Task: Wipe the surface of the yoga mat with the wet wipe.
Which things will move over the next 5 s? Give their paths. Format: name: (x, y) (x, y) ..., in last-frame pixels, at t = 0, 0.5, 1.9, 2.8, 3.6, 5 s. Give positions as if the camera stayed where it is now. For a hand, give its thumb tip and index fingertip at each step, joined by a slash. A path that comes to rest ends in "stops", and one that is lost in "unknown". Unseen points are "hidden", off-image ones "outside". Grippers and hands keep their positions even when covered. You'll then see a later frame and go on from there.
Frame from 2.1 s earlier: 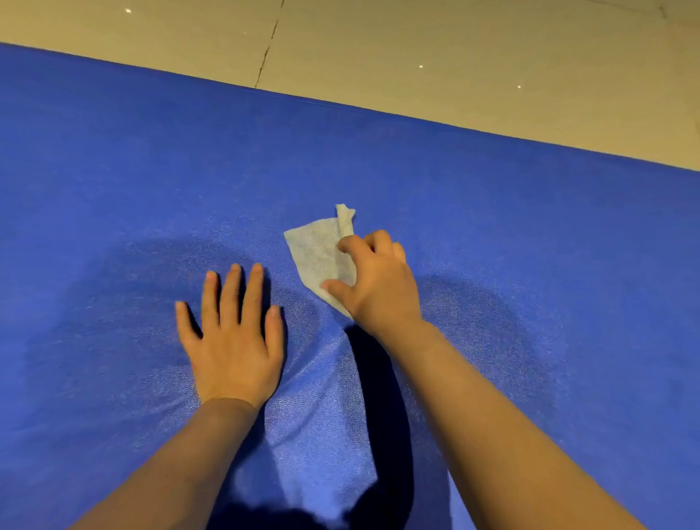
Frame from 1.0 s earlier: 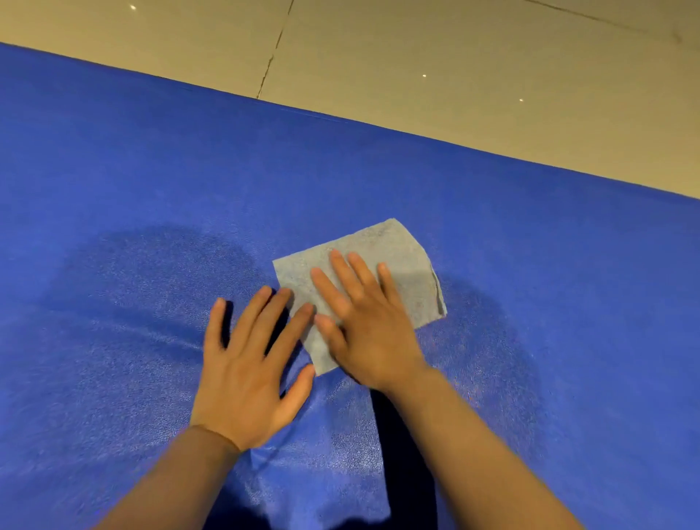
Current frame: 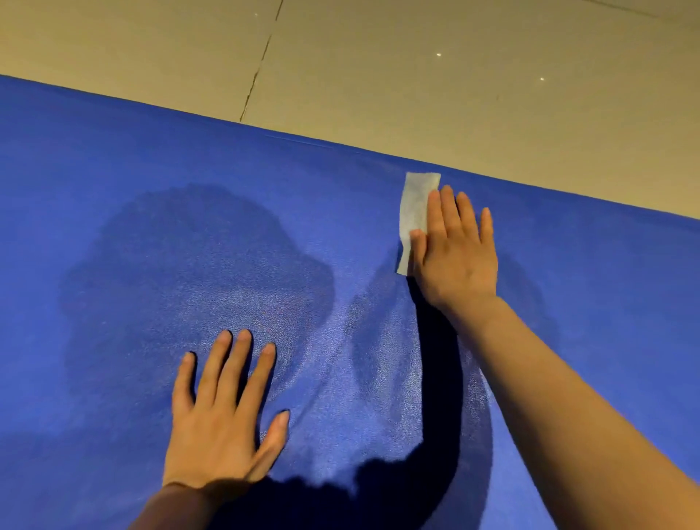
white wet wipe: (424, 224) (409, 215) (459, 452) (583, 412) (526, 253) (544, 267)
left hand: (284, 396)/(262, 344) (284, 398)/(264, 344) outside (286, 455)/(260, 399) stops
right hand: (420, 232)/(436, 195) (395, 253)/(408, 252) (533, 402)/(516, 380) (555, 392)/(586, 357) (510, 233)/(553, 227) (514, 256)/(543, 239)

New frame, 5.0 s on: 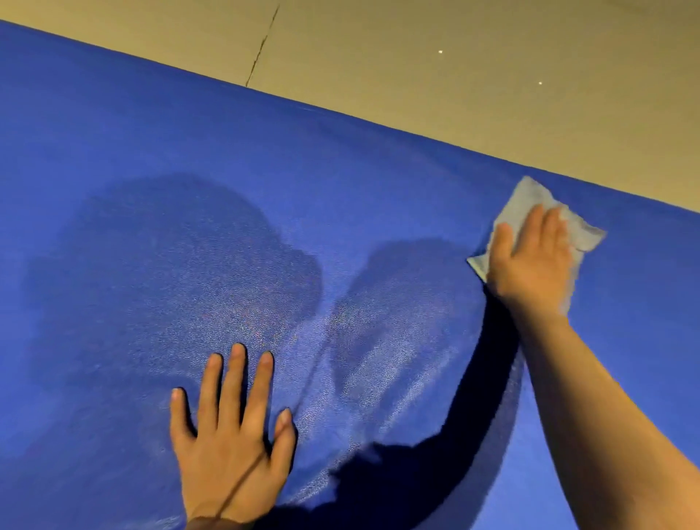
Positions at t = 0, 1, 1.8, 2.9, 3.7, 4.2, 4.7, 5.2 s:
white wet wipe: (536, 245) (401, 287) (488, 377) (264, 506) outside outside (522, 485) (664, 488)
left hand: (279, 408)/(258, 352) (282, 432)/(265, 378) outside/(191, 467) outside outside outside/(335, 514) outside/(338, 504) (398, 476)/(381, 412)
right hand: (508, 232)/(536, 220) (366, 290)/(373, 253) (467, 379)/(476, 341) outside/(250, 480) outside outside/(420, 527) (492, 491)/(511, 443) (633, 469)/(674, 448)

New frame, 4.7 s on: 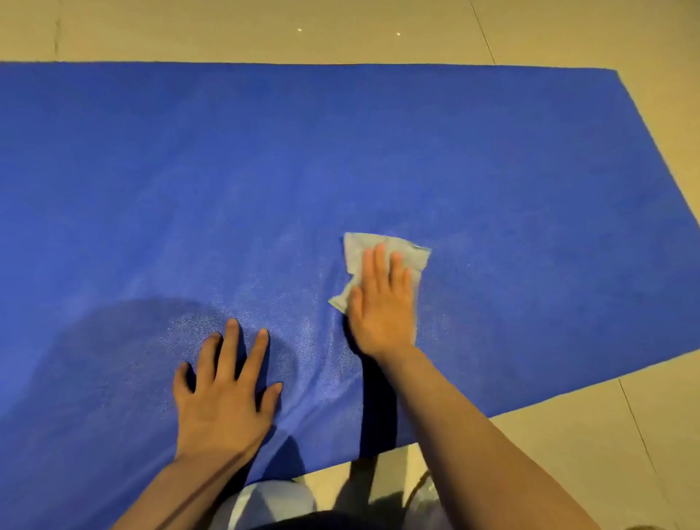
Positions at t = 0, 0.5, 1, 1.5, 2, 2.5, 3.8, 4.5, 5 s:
white wet wipe: (383, 279) (477, 244) (364, 201) (286, 169) (355, 99) (432, 86) (411, 93) (440, 143) (202, 236)
left hand: (273, 385)/(256, 346) (279, 294)/(263, 268) (277, 233)/(258, 210) (275, 230)/(254, 213) (277, 233)/(259, 200) (276, 232)/(259, 199) (279, 236)/(260, 202) (280, 234)/(262, 210) (174, 325)/(180, 327)
right hand: (359, 286)/(374, 260) (451, 238)/(480, 220) (345, 207)/(354, 177) (261, 165)/(265, 139) (337, 84)/(363, 65) (413, 70)/(442, 63) (388, 103)/(404, 84) (415, 153)/(428, 139) (181, 267)/(177, 239)

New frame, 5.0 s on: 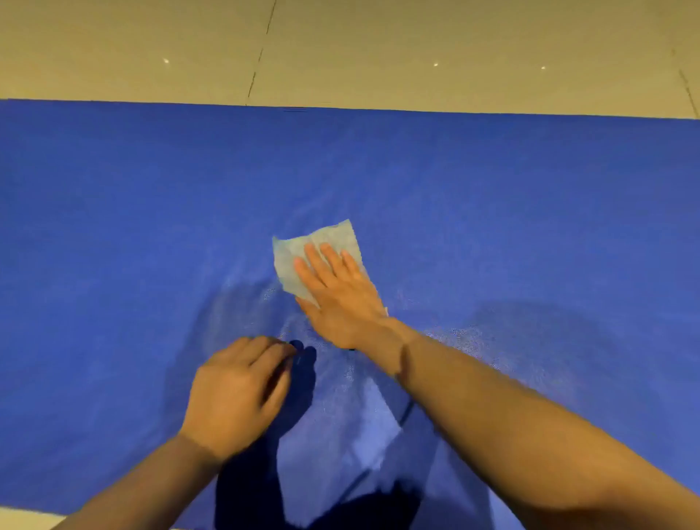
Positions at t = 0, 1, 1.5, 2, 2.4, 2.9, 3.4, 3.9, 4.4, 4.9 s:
white wet wipe: (325, 270) (462, 335) (461, 399) (666, 461) (400, 477) (570, 509) outside (615, 356) (499, 362) (496, 218)
left hand: (290, 358)/(291, 357) (304, 381)/(308, 380) (419, 420)/(399, 395) (355, 513)/(334, 443) (359, 477)/(338, 437) (385, 477)/(359, 425) (440, 437)/(400, 382) (444, 420)/(419, 378) (454, 290)/(417, 258) (432, 283)/(406, 252)
right hand: (303, 298)/(303, 267) (435, 351)/(444, 317) (427, 417)/(436, 370) (624, 457)/(651, 422) (373, 515)/(380, 453) (517, 515)/(534, 458) (677, 438)/outside (580, 360)/(591, 319) (469, 390)/(468, 342) (475, 220)/(478, 192)

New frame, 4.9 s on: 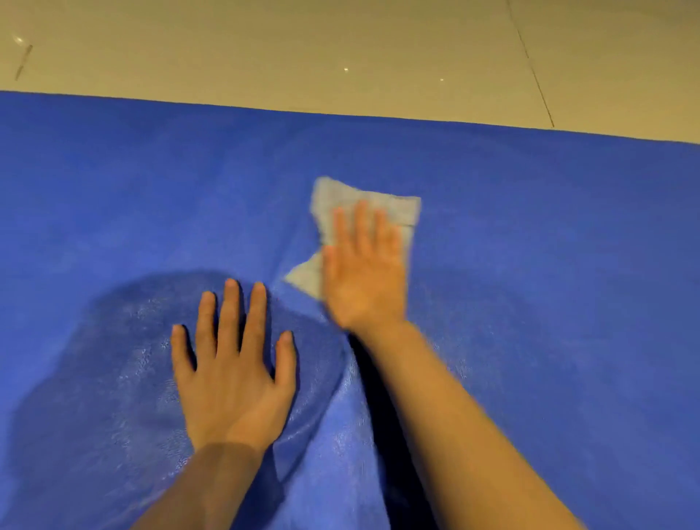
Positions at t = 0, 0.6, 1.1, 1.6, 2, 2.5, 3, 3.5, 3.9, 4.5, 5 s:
white wet wipe: (359, 243) (413, 151) (490, 163) (434, 235) (114, 454) (333, 408) (440, 452) outside outside outside hidden
blue yoga mat: (246, 322) (246, 322) (246, 322) (246, 322) (246, 322) (246, 322) (246, 322) (246, 322) (246, 322) (142, 269) outside
left hand: (279, 337)/(249, 294) (279, 335)/(251, 291) (279, 334)/(250, 293) (264, 428)/(254, 378) outside outside outside outside outside unknown
right hand: (329, 249)/(339, 210) (384, 140)/(406, 122) (460, 161)/(480, 140) (403, 240)/(414, 210) outside/(86, 477) (296, 445)/(316, 368) (393, 483)/(420, 408) outside outside outside unknown

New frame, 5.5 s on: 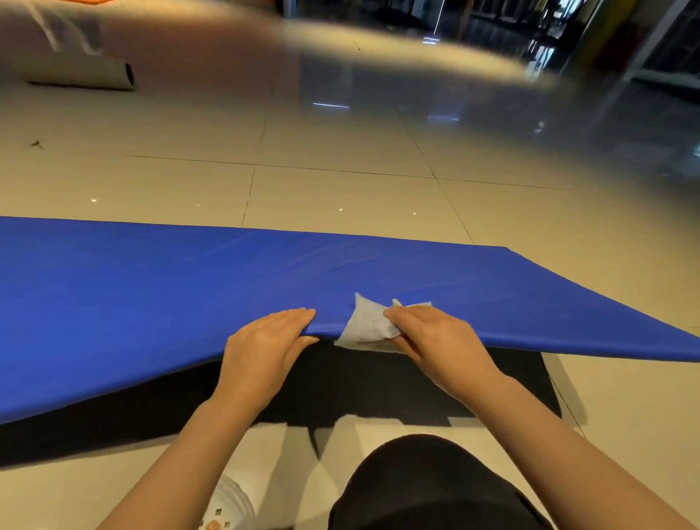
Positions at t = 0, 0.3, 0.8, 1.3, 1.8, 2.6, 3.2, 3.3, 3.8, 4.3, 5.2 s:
white wet wipe: (378, 326) (492, 361) (436, 323) (393, 412) (373, 440) (411, 381) (390, 401) (434, 399) (353, 389) (399, 400) (358, 396)
blue yoga mat: (224, 284) (228, 285) (215, 194) (182, 312) (263, 319) stops
left hand: (312, 340)/(304, 317) (314, 337)/(316, 322) (260, 217)/(264, 208) (237, 410)/(243, 403) (279, 401)/(279, 388) (320, 420)/(286, 399) (317, 428)/(288, 399) (326, 433)/(290, 399) (334, 435)/(290, 396) (313, 421)/(289, 396) (363, 418)/(355, 395)
right hand: (391, 331)/(386, 317) (489, 353)/(493, 343) (445, 344)/(441, 324) (404, 413)/(400, 402) (364, 444)/(367, 415) (398, 376)/(403, 358) (380, 400)/(384, 379) (421, 396)/(430, 375) (341, 394)/(347, 369) (388, 397)/(398, 379) (382, 371)/(381, 373)

